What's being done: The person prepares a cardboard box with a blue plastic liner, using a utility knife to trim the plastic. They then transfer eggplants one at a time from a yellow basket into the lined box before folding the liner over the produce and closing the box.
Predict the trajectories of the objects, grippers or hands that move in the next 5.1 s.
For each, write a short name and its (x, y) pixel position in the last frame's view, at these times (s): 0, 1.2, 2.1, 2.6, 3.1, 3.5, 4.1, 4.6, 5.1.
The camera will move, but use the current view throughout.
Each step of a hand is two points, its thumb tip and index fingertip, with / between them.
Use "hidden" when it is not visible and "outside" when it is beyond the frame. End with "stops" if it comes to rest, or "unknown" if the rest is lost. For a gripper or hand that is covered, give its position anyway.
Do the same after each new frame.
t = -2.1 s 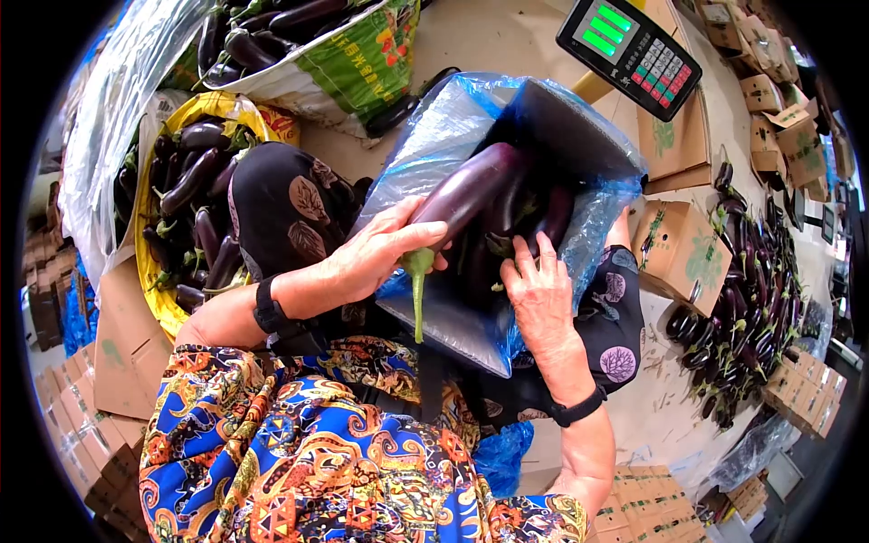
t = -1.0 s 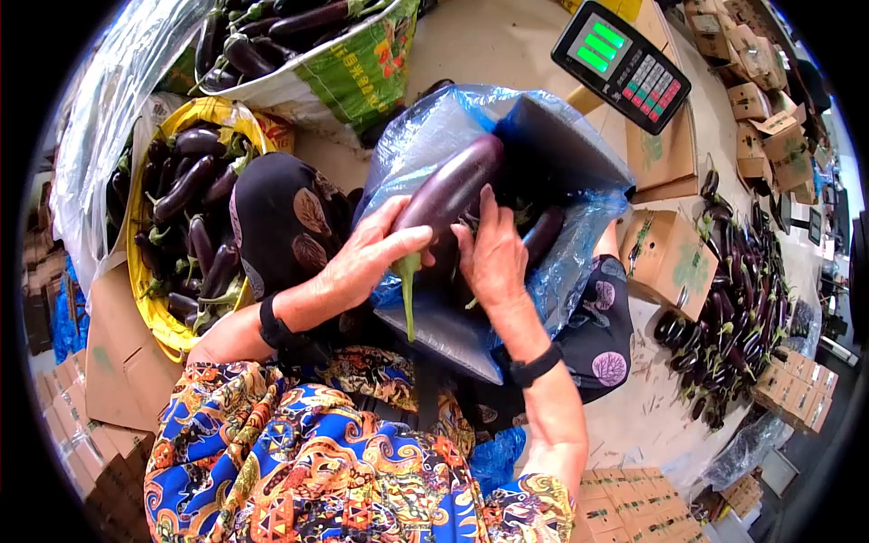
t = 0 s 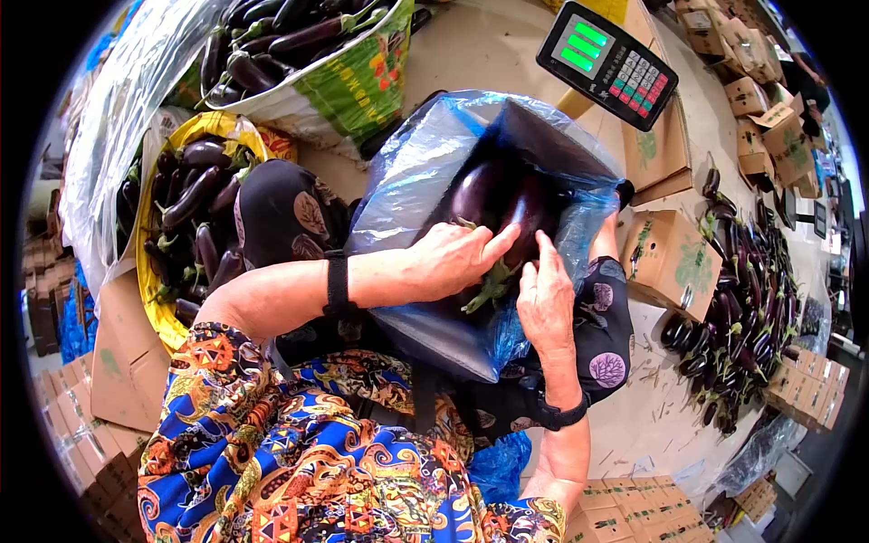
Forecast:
long purple eggplant: (523, 220) (542, 226) (482, 211) stops
plump purple eggplant: (475, 191) (503, 162) (400, 157) (379, 173) (306, 100) (108, 142) (130, 266) (109, 279) (109, 279)
thick purple eggplant: (208, 251) (208, 251) (208, 251) (208, 251) (208, 251) (208, 251) (208, 251) (200, 256) (179, 267)
left hand: (480, 271)/(511, 224) (478, 167)/(479, 153) (410, 231)/(412, 209) (410, 265)/(410, 245) (381, 235)/(381, 212) (169, 155)/(163, 143) (175, 271)/(172, 264) (217, 240)/(202, 241) (177, 238)/(175, 244)
right hand: (523, 264)/(541, 233) (546, 262)/(549, 236) (457, 260)/(497, 216) (566, 202)/(594, 173) (624, 161)/(624, 168) (643, 155)/(641, 156) (675, 171)/(676, 162) (598, 208)/(602, 193) (507, 267)/(503, 253)

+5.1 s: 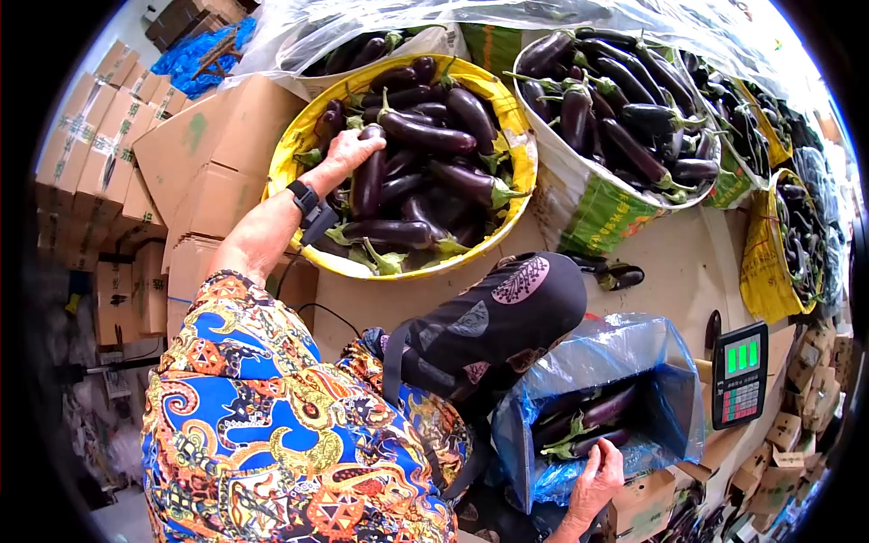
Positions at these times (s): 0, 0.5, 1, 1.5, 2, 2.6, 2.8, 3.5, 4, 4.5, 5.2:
thick purple eggplant: (368, 174) (345, 141) (345, 141) hidden hidden hidden hidden hidden hidden hidden hidden
dark glossy eggplant: (401, 187) (403, 183) (368, 187) (485, 216) (607, 430) (608, 419) (616, 422) stops
blue plastic liner: (597, 407) (597, 407) (597, 407) (597, 407) (597, 407) (597, 407) (597, 407) (611, 419) (596, 408) (620, 414) (600, 416)
left hand: (383, 143)/(370, 140) (398, 188)/(395, 169) (361, 177)/(367, 189) (465, 250)/(514, 202) (622, 430)/(646, 445) (600, 416)/(619, 443) (573, 443)/(593, 450) (577, 450)/(591, 452) (565, 461)/(575, 457) (582, 456)/(592, 452) (669, 354)/(698, 345)
right hand: (598, 451)/(604, 442) (583, 449)/(588, 439) (571, 447)/(578, 436) (572, 453)/(584, 444) (574, 468)/(592, 458) (581, 460)/(587, 455) (574, 453)/(579, 453) (602, 472)/(616, 467) (658, 477)/(658, 472) (670, 475)/(663, 464) (672, 451)/(680, 449)

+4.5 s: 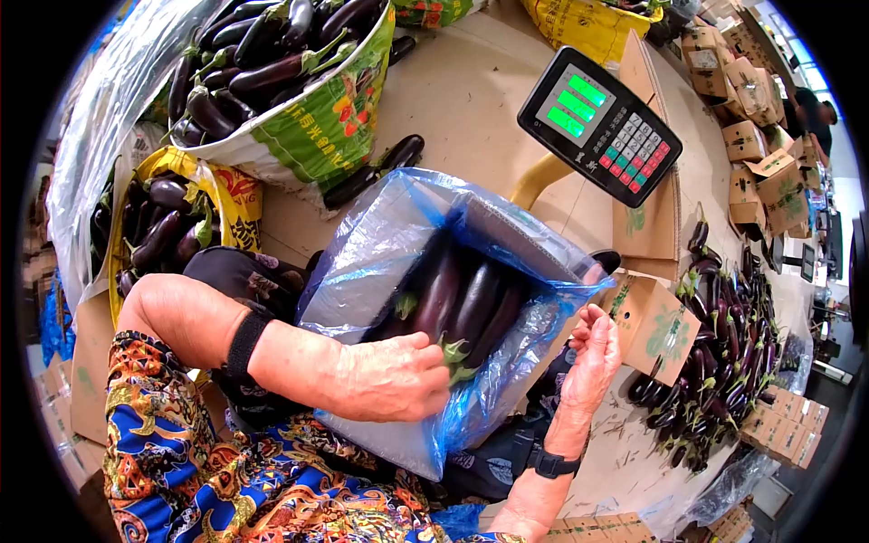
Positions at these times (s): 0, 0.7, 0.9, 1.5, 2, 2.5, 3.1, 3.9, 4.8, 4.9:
blue plastic liner: (448, 312) (440, 326) (443, 320) (413, 363) (413, 356) (408, 360) (407, 398) (449, 384) (468, 343) (465, 343)
left hand: (413, 402)/(425, 390) (428, 206)/(453, 161) (421, 177)/(433, 163) (407, 365)/(424, 346) (359, 362)/(359, 347) (324, 402)/(322, 372) (315, 432)/(328, 437) (481, 400)/(517, 375) (436, 298)/(460, 262) (420, 328)/(459, 276)
right hand: (606, 319)/(589, 309) (564, 301)/(585, 282) (588, 308)/(590, 307) (508, 394)/(519, 380) (476, 362)/(479, 358) (444, 453)/(452, 440) (413, 491)/(409, 480) (412, 440)/(421, 421) (496, 396)/(529, 381) (489, 400)/(530, 380)

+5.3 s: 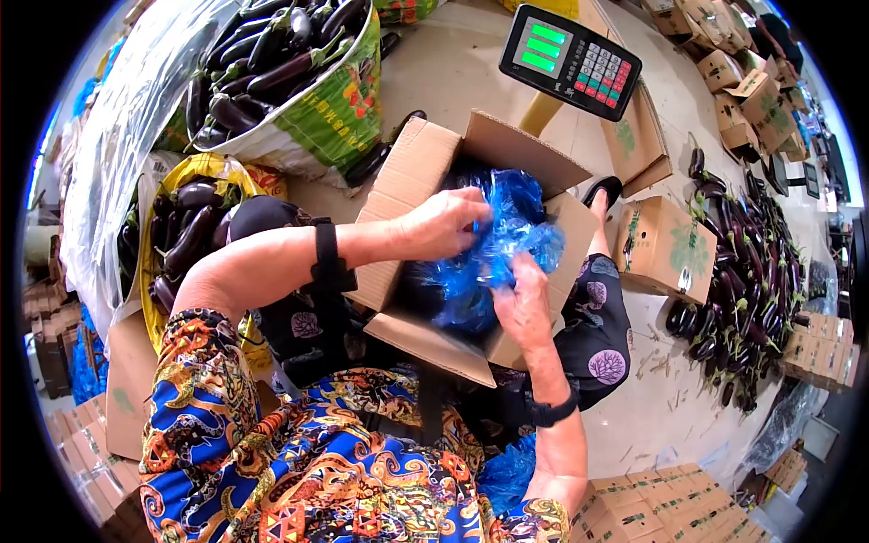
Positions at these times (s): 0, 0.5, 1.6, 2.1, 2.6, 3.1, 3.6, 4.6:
blue plastic liner: (486, 248) (484, 245) (469, 242) (465, 258) (479, 242) (476, 260) (469, 262) (477, 265)
left hand: (469, 242)/(487, 221) (479, 240)/(487, 230) (482, 174)/(483, 171) (543, 273)/(552, 279) (487, 282)/(492, 274) (526, 220)/(534, 220) (508, 235)/(517, 234) (500, 250)/(511, 241)
right hand: (492, 271)/(498, 249) (524, 266)/(552, 236) (485, 254)/(483, 251) (484, 244)/(491, 224) (502, 221)/(500, 218) (510, 266)/(510, 258) (520, 248)/(522, 247) (503, 253)/(515, 251)

